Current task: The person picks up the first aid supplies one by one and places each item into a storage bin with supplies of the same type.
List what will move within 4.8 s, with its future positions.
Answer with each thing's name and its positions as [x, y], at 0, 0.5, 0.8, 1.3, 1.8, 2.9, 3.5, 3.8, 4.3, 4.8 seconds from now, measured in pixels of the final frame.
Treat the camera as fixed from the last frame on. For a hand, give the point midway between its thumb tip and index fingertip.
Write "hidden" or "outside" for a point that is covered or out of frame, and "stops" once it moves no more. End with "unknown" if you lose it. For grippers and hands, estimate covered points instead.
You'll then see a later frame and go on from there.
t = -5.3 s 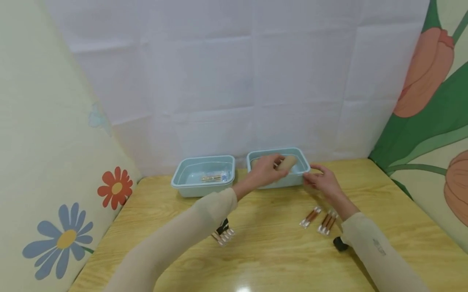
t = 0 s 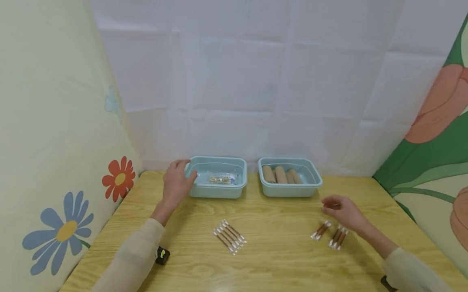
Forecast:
three-pack of brown cotton swabs: [339, 238] [339, 238] [339, 238] [339, 239] [337, 238] [326, 231] [308, 225] [293, 219] [277, 204] [263, 194]
right hand: [305, 205] [323, 216] [326, 224] [322, 232] [322, 234] [315, 230] [296, 224] [284, 218] [267, 207] [253, 196]

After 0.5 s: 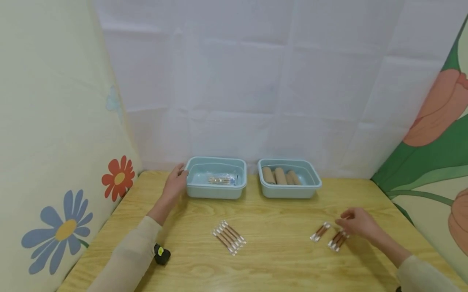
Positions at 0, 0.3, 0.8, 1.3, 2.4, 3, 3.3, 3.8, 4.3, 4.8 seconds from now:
three-pack of brown cotton swabs: [339, 240] [339, 240] [338, 240] [336, 239] [325, 232] [308, 226] [293, 220] [276, 205] [262, 195] [246, 182]
right hand: [322, 217] [325, 225] [321, 233] [321, 235] [314, 231] [295, 225] [283, 219] [267, 208] [253, 197] [236, 183]

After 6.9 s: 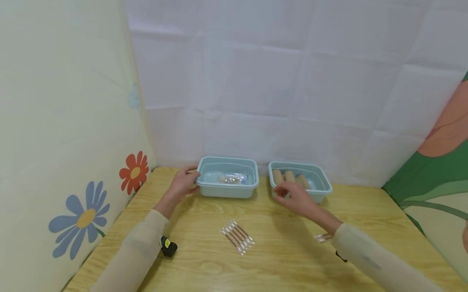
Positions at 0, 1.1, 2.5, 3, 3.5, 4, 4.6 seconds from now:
two-pack of brown cotton swabs: [325, 237] [325, 237] [327, 236] [326, 234] [320, 230] [301, 222] [275, 195]
right hand: [259, 194] [304, 219] [313, 235] [312, 236] [306, 230] [289, 219] [264, 193]

